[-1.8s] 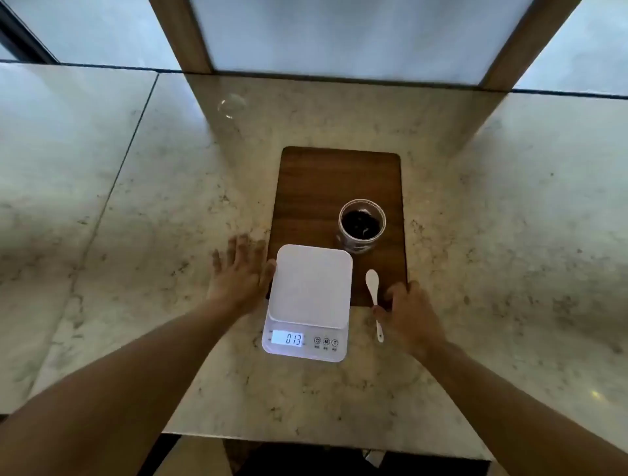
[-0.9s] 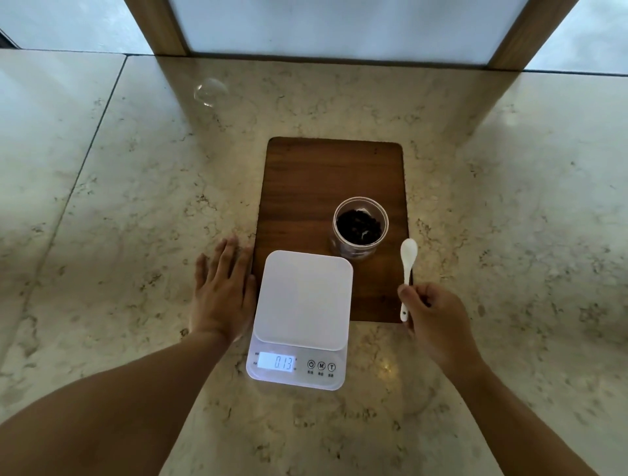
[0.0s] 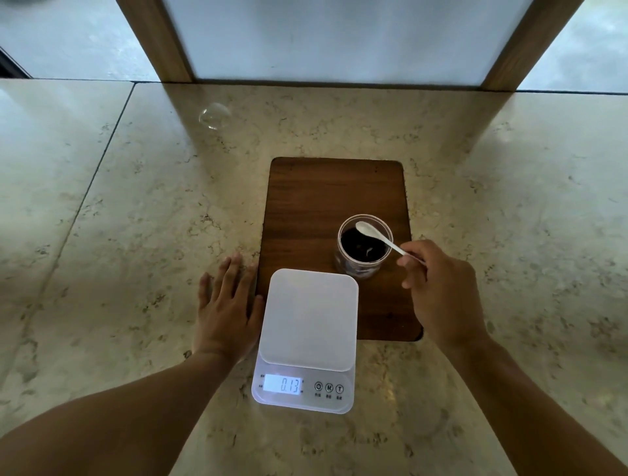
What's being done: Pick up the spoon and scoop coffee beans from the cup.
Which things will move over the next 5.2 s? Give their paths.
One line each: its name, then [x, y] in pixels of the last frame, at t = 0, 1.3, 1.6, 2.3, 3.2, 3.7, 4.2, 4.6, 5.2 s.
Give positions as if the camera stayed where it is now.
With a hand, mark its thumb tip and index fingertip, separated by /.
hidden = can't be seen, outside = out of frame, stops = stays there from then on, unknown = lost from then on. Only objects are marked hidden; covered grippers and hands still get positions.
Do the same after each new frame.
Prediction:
white plastic spoon: [384, 239] [377, 248] [375, 251] [376, 250] [377, 240] [381, 242] [386, 242] [387, 246] [345, 311]
spoonful of coffee beans: hidden hidden hidden hidden [352, 240] [353, 237] [358, 236] [359, 239] [318, 306]
right hand: [404, 255]/[403, 245] [391, 247]/[395, 255] [389, 247]/[391, 262] [397, 246]/[397, 267] [401, 233]/[399, 244] [405, 236]/[402, 250] [411, 239]/[408, 250] [414, 243]/[408, 256] [371, 305]/[367, 318]

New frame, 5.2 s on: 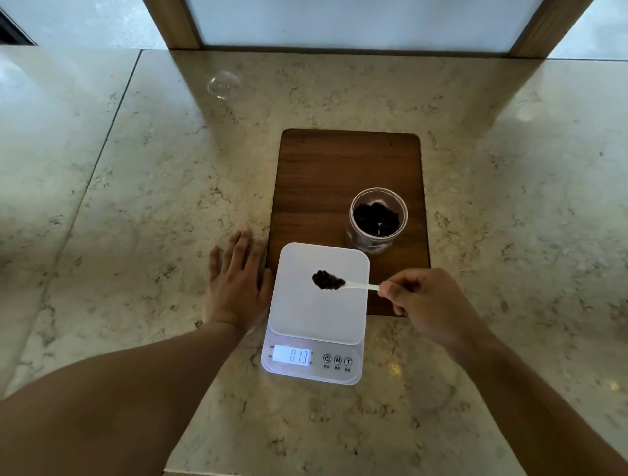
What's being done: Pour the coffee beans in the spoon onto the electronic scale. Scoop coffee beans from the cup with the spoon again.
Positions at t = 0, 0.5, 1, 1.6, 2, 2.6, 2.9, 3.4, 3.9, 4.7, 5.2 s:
white plastic spoon: [356, 286] [355, 288] [355, 280] [402, 218] [402, 209] [395, 206] [385, 219] [388, 223] [389, 228] [396, 213] [387, 222]
spoonful of coffee beans: [328, 281] [328, 288] [324, 295] stops
right hand: [382, 280]/[379, 293] [381, 291]/[380, 300] [386, 288]/[385, 297] [431, 228]/[430, 241] [414, 211]/[418, 225] [412, 207]/[416, 217] [404, 219]/[408, 227] [405, 218]/[408, 225] [405, 218]/[408, 240] [411, 210]/[416, 219] [405, 215]/[408, 239]

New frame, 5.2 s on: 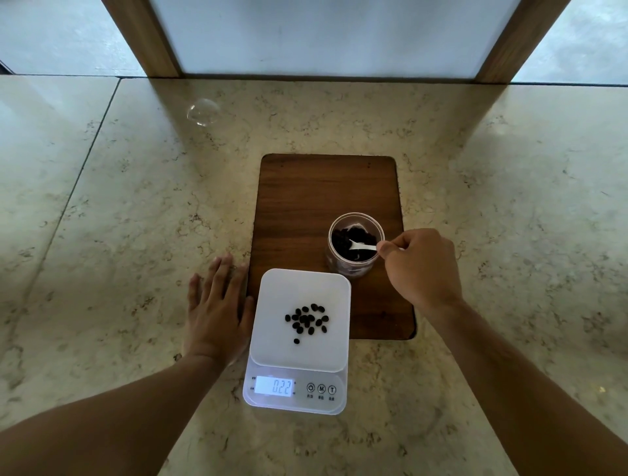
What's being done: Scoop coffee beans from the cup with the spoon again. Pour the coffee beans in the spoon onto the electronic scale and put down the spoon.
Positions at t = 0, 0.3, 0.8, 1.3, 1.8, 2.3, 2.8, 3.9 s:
white plastic spoon: [365, 246] [367, 245] [369, 244] [376, 244] [367, 255] [338, 308] [337, 301] [384, 321]
spoonful of coffee beans: hidden [343, 239] [343, 237] [351, 236] [341, 248] [313, 306] [310, 314] [310, 314]
right hand: [382, 239]/[386, 263] [389, 240]/[394, 263] [392, 240]/[393, 258] [402, 242]/[401, 260] [398, 254]/[397, 269] [365, 304]/[366, 315] [369, 305]/[368, 316] [388, 349]/[392, 351]

